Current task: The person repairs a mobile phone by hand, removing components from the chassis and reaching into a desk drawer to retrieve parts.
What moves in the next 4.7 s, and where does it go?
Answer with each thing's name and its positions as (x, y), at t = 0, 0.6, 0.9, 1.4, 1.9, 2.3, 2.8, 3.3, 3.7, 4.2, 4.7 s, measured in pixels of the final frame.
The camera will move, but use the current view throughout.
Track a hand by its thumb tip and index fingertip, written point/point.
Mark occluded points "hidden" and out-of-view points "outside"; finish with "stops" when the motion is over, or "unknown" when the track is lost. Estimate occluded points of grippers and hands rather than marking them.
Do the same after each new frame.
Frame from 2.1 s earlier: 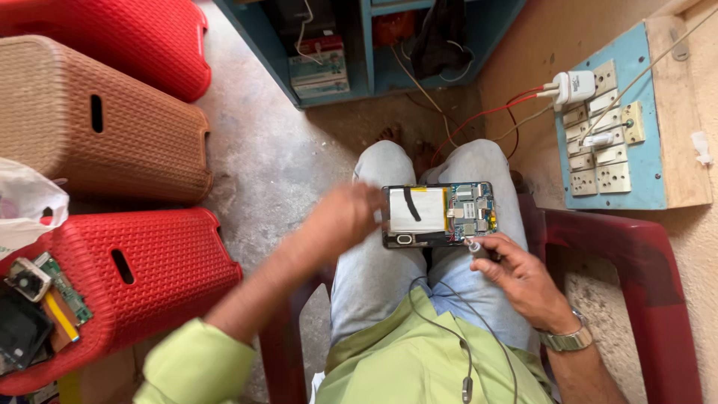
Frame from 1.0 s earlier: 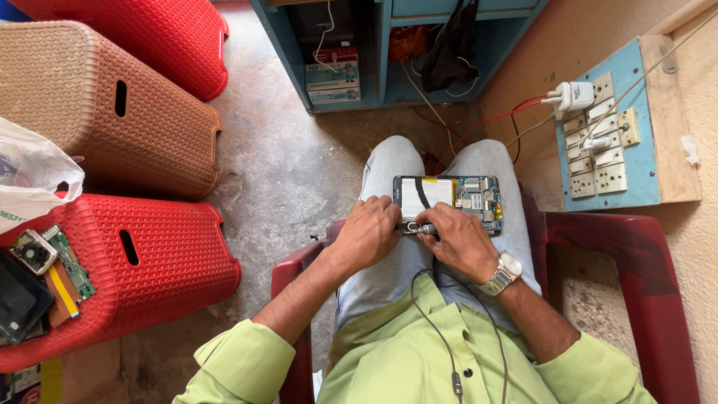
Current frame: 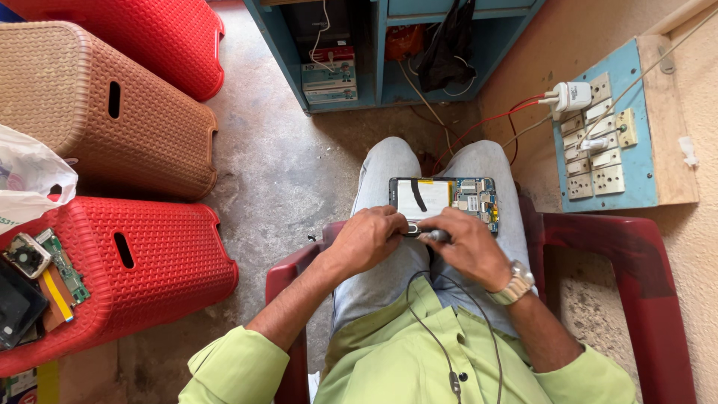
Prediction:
small silver screwdriver: (434, 235) (489, 234) (465, 238) (429, 221) (471, 195) (477, 177) (515, 190) (516, 196) (497, 220) hidden hidden
small black plastic bracket: (409, 229) (406, 227) (402, 223) (404, 212) (435, 193) (431, 180) hidden hidden hidden hidden hidden
left hand: (399, 237)/(401, 231) (389, 226)/(392, 223) (384, 221)/(392, 219) (377, 207)/(386, 200) (388, 212)/(391, 204) (426, 164)/(426, 160) unknown
right hand: (423, 242)/(422, 227) (470, 232)/(471, 219) (448, 239)/(449, 224) (421, 224)/(423, 214) (445, 200)/(442, 200) (445, 183)/(436, 187) (484, 190)/(471, 191) (502, 200)/(486, 204) (478, 220)/(480, 206) (440, 223)/(448, 179) (440, 228)/(448, 180)

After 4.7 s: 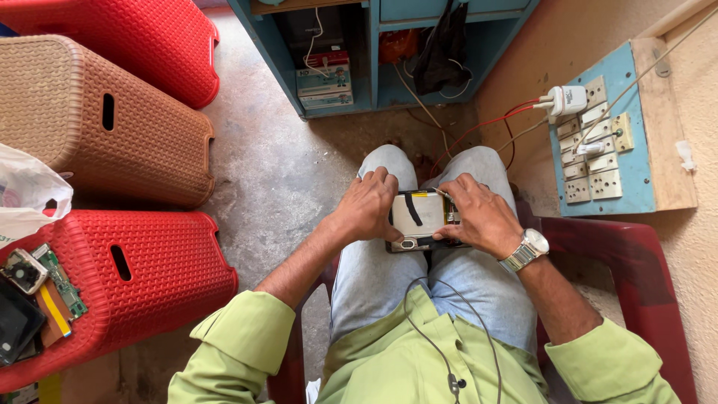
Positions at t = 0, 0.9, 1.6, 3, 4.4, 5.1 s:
left hand: (394, 241)/(387, 193) (391, 239)/(397, 195) (393, 241)/(405, 194) (394, 241)/(398, 198) stops
right hand: (436, 238)/(443, 190) (435, 235)/(445, 191) (438, 236)/(445, 192) (431, 236)/(432, 195) (428, 238)/(433, 202) (430, 239)/(433, 203)

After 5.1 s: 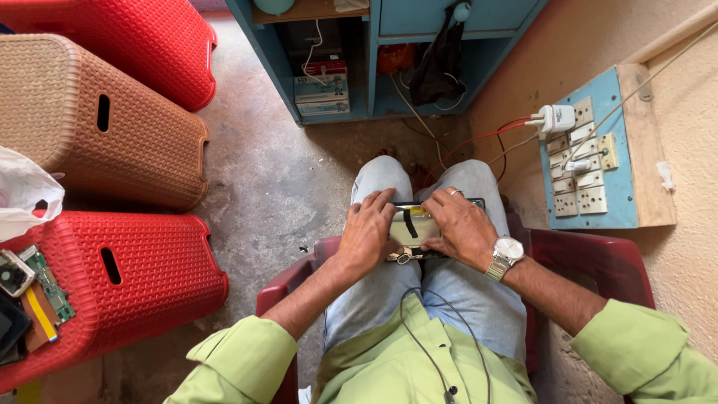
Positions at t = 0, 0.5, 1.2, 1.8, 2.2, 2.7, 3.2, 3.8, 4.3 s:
left hand: (396, 247)/(394, 206) (397, 244)/(398, 207) (414, 240)/(403, 210) outside outside outside outside outside outside
right hand: (425, 247)/(429, 211) (432, 240)/(429, 208) (429, 232)/(415, 197) (433, 232)/(418, 197) (433, 230)/(418, 200) (432, 237)/(417, 206) (425, 242)/(416, 207) stops

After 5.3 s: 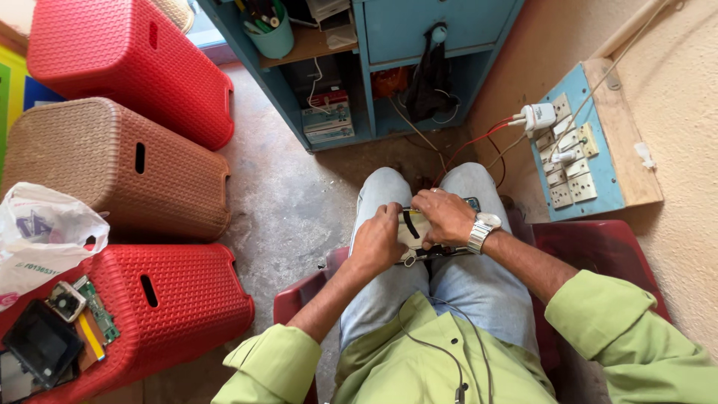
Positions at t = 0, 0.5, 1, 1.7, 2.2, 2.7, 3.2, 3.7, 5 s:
opened tablet chassis with circuit board: (435, 230) (438, 230) (435, 233) (439, 239) (439, 225) (440, 228) (440, 236) (444, 244) (437, 226)
small silver screwdriver: hidden hidden hidden hidden (482, 209) (489, 142) outside outside hidden
flat silver battery with black tape: (412, 228) (415, 228) (414, 232) (417, 224) (414, 219) (413, 226) (416, 236) (420, 244) (417, 199)
left hand: (400, 248)/(398, 210) (397, 243)/(396, 219) (401, 244)/(401, 227) (411, 240)/(409, 225) (406, 231)/(401, 228) (401, 237)/(391, 209) (404, 248)/(395, 219) (401, 250)/(393, 220) (400, 200)/(393, 180)
right hand: (426, 245)/(417, 211) (429, 243)/(428, 214) (431, 238)/(426, 215) (425, 232)/(429, 217) (473, 173)/(460, 182) (491, 127)/(475, 125) outside outside (476, 226)/(491, 198)

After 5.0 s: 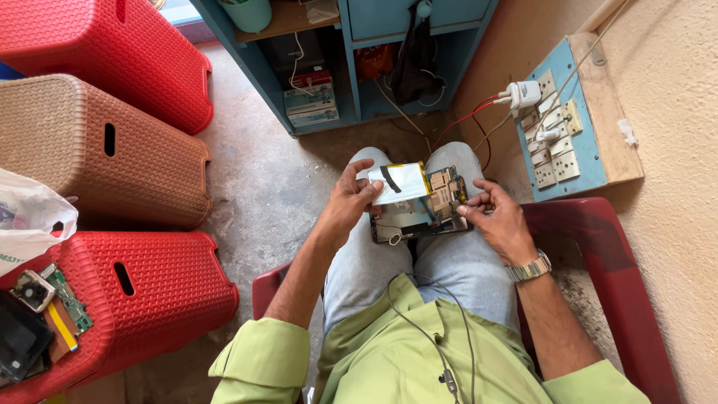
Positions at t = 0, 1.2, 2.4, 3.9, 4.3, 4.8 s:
flat silver battery with black tape: (398, 183) (387, 198) stops
left hand: (381, 183)/(374, 163) (359, 222)/(355, 213) (402, 246)/(398, 233) (403, 238)/(400, 226) (403, 239)/(398, 233) (401, 233)/(399, 229)
right hand: (458, 210)/(474, 181) (428, 233)/(428, 224) (426, 235)/(425, 227) (434, 223)/(434, 217) (424, 222)/(428, 222) (410, 219)/(418, 219)

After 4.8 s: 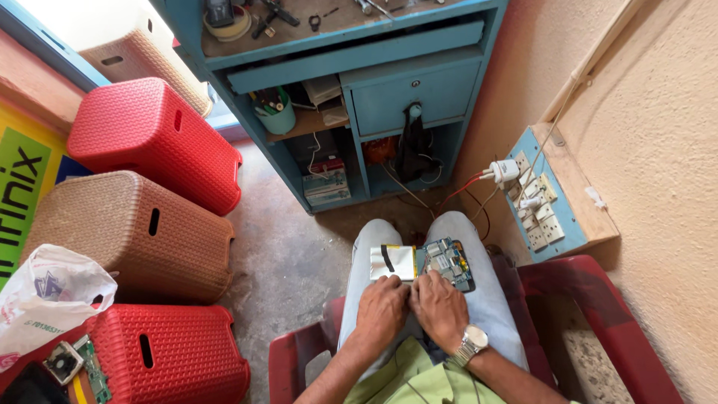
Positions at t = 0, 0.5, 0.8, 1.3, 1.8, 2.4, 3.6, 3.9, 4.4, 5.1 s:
opened tablet chassis with circuit board: (425, 272) (423, 275) (424, 277) (424, 273) (422, 276) (423, 277) (423, 278) (422, 279) (420, 284) (423, 287)
small strip of black tape: hidden hidden hidden hidden hidden hidden (384, 297) (373, 301) (400, 297) (577, 192)
left hand: (408, 302)/(405, 298) (423, 293)/(425, 293) (428, 294)/(428, 295) (420, 294)/(423, 290) (434, 294)/(430, 295) (419, 301)/(417, 297) (392, 300)/(388, 300) (381, 298)/(377, 293) (403, 296)/(402, 300) (381, 303)/(374, 297)
right hand: (416, 288)/(424, 288) (448, 293)/(446, 282) (446, 301)/(446, 288) (446, 296)/(446, 285) (450, 301)/(448, 288) (445, 299)/(446, 289) (434, 300)/(448, 291) (435, 300)/(448, 291) (431, 306)/(433, 289) (580, 203)/(583, 197)

